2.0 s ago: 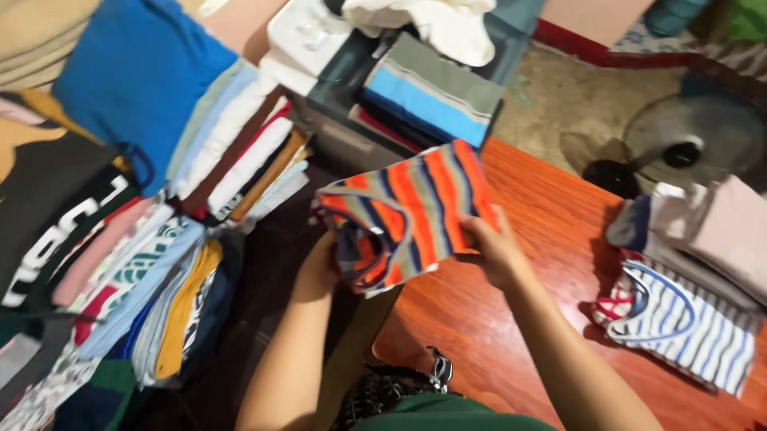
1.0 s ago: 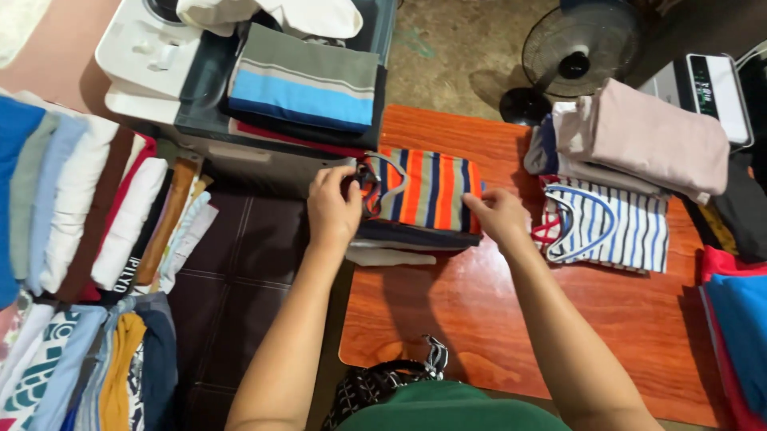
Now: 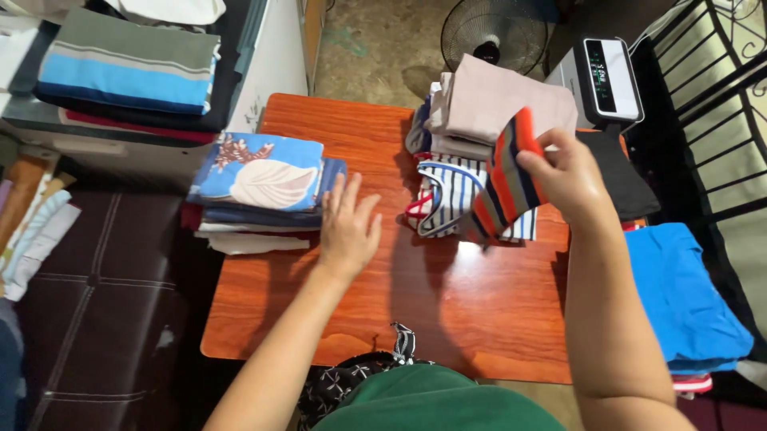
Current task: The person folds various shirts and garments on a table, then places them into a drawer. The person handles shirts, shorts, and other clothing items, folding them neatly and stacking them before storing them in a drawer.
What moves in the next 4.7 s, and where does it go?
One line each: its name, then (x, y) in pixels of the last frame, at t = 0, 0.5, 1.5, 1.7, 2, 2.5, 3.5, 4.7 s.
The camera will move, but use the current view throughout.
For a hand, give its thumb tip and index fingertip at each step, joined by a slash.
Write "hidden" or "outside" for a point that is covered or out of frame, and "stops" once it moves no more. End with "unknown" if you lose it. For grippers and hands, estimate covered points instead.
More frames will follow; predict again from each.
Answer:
orange striped tank top: (506, 180) (479, 192) (416, 227) stops
bundle of folded clothes with blue floral top: (266, 177) (266, 177) (275, 178) (271, 177) (266, 167) (273, 162) (231, 78) (89, 76)
left hand: (378, 216)/(375, 196) (361, 220)/(360, 202) (284, 216)/(289, 185) (272, 217)/(277, 171) (265, 180)/(268, 149) (271, 204)/(272, 149) (205, 228)/(159, 199) (136, 98)/(105, 71)
right hand: (522, 153)/(530, 148) (524, 198)/(531, 201) (327, 184)/(323, 203) (331, 172)/(320, 191) (333, 179)/(323, 198) (333, 178)/(324, 197) (229, 37)/(245, 8) (307, 176)/(315, 176)

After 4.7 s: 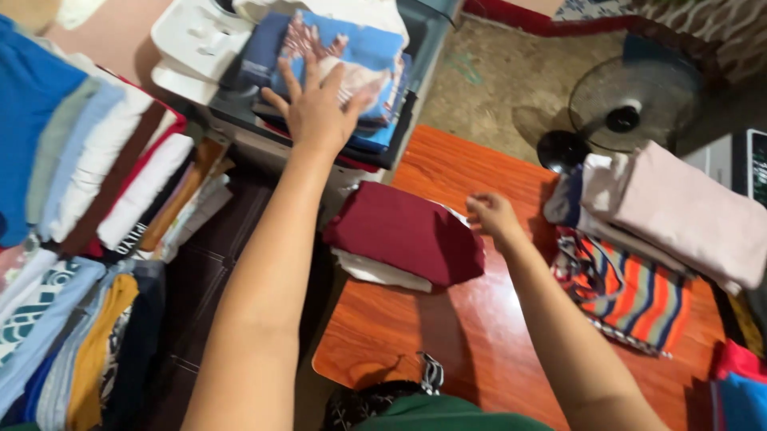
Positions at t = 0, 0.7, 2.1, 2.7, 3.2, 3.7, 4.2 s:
bundle of folded clothes with blue floral top: (333, 69) (415, 70) stops
maroon folded garment: (405, 233) (418, 210) (402, 235) (421, 253) (477, 266) (584, 309) (680, 145)
left hand: (367, 98)/(342, 66) (434, 212)/(431, 206) (403, 273)/(430, 231) (446, 282)/(456, 267) (420, 241)/(440, 240) (509, 294)/(510, 271) (579, 123)/(571, 79)
right hand: (469, 199)/(470, 199) (487, 264)/(480, 265) (473, 276)/(466, 285) (479, 237)/(464, 230) (536, 262)/(529, 239) (619, 301)/(609, 275) (719, 157)/(716, 152)

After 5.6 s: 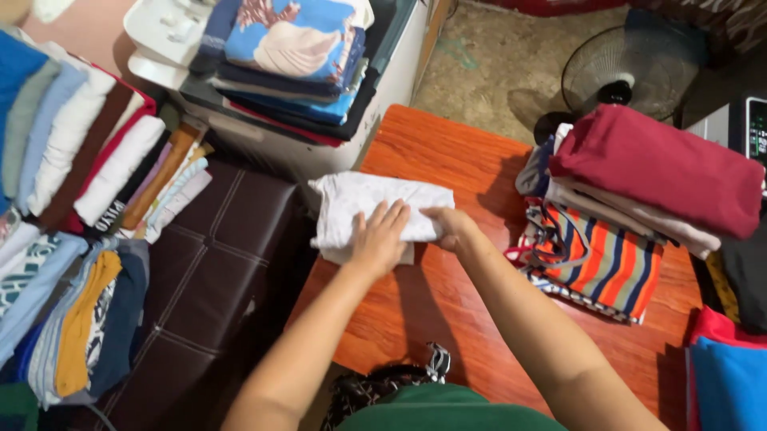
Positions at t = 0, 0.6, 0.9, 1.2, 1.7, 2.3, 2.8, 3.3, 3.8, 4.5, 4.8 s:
white patterned folded garment: (381, 206) (464, 96) (458, 134) (445, 168) (448, 162) stops
black shorts with pink print: hidden (381, 214) (381, 214) (382, 214) (385, 230) (383, 207) (360, 206) (355, 211) (395, 215) (461, 239) (488, 309)
small white folded cloth: (366, 254) (366, 254) (366, 254) (366, 254) (366, 254) (401, 248) (395, 271) (394, 286) (505, 333) (514, 351) (524, 369)
left hand: (402, 244)/(407, 208) (407, 256)/(402, 224) (410, 274)/(412, 242) (398, 237)/(402, 231) (400, 258)/(411, 238) (379, 219)/(374, 212) (336, 195)/(348, 191) (329, 196)/(341, 191) (372, 196)/(383, 190) (437, 223)/(446, 217) (490, 341)/(514, 322)
right hand: (422, 201)/(413, 198) (480, 84)/(485, 67) (496, 150)/(499, 141) (490, 188)/(512, 175) (449, 257)/(450, 250) (406, 240)/(428, 241) (417, 264)/(436, 262) (412, 272)/(420, 270) (520, 324)/(512, 305) (530, 335)/(521, 325) (519, 310)/(502, 309)

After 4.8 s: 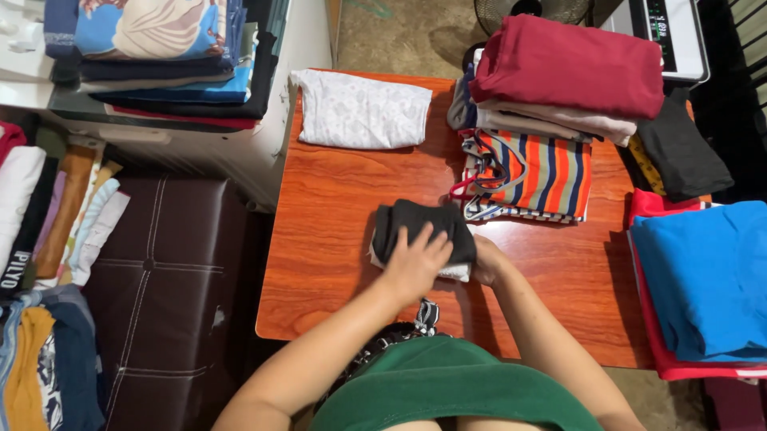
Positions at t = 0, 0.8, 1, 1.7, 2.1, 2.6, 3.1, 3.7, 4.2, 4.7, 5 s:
maroon folded garment: (569, 67) (569, 67) (569, 67) (569, 67) (550, 71) (565, 83) outside (498, 73) (379, 182) (220, 414) outside
black shorts with pink print: (423, 233) (534, 144) (536, 148) (580, 148) (583, 166) (583, 166) (583, 166) (583, 166) (583, 166) hidden hidden
small white folded cloth: (449, 272) (591, 132) (586, 135) (606, 142) (620, 147) (620, 147) (620, 147) hidden hidden hidden hidden
stack of folded shirts: (527, 120) (527, 120) (527, 120) (527, 120) (536, 126) (548, 134) (572, 51) (481, 156) (408, 246) outside outside
pale pink folded shirt: (566, 117) (566, 117) (566, 117) (566, 117) (550, 123) (558, 135) (608, 70) (519, 145) (433, 220) (314, 385) outside
left hand: (429, 261)/(447, 239) (481, 225)/(492, 189) (493, 219)/(504, 184) (533, 169)/(532, 147) (447, 113)/(438, 120) (486, 108)/(485, 112) (499, 41)/(529, 40) (421, 106)/(449, 88) (329, 210)/(349, 183) outside/(207, 393) outside
right hand: (459, 233)/(446, 236) (562, 149)/(555, 139) (563, 147)/(569, 140) (578, 132)/(594, 124) (619, 66)/(603, 78) (630, 90)/(590, 110) (673, 14)/(611, 26) (588, 63)/(547, 81) (456, 136)/(437, 150) (280, 318)/(274, 306) outside

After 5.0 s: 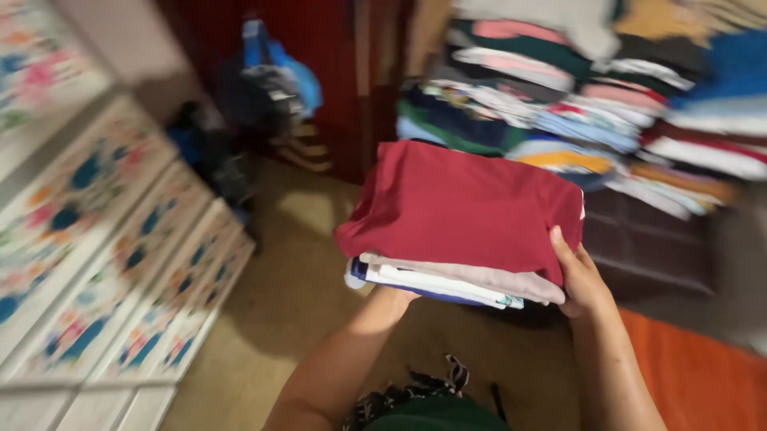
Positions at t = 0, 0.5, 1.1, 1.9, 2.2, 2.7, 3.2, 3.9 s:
maroon folded garment: (465, 210) (279, 199) (22, 174) hidden hidden hidden hidden hidden
stack of folded shirts: (437, 285) (309, 270) (132, 240) outside outside outside outside outside
pale pink folded shirt: (473, 275) (329, 245) (111, 213) outside outside outside outside outside
plastic drawer with sea animal print: (36, 66) (36, 66) (36, 66) (36, 66) (36, 66) (36, 66) outside outside
left hand: (411, 214)/(448, 210) (247, 229)/(280, 205) (81, 239)/(114, 208) outside outside outside outside (2, 213)/(45, 212)
right hand: (558, 230)/(541, 224) (370, 172)/(367, 166) (164, 157)/(123, 93) outside outside outside outside (21, 93)/(20, 87)

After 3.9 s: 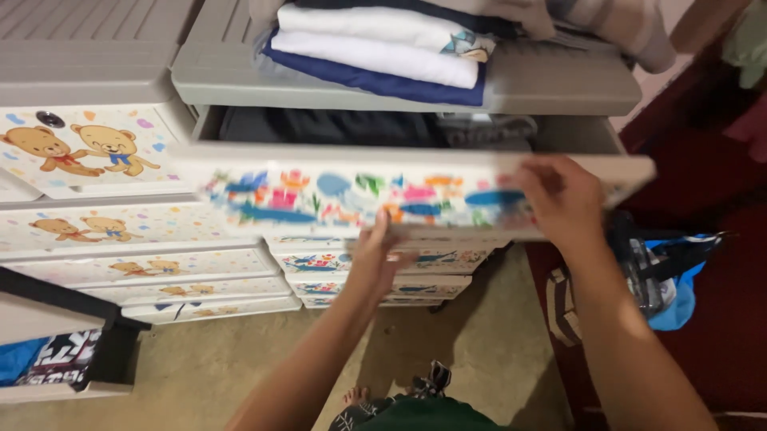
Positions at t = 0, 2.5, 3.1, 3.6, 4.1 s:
maroon folded garment: hidden (581, 75) (519, 193) (494, 150) (293, 183)
plastic drawer with sea animal print: (413, 195) (413, 272) stops
right hand: (524, 176)/(528, 166) (598, 15)/outside (548, 209)/(516, 192) (530, 152)/(519, 110) (356, 177)/(351, 152)

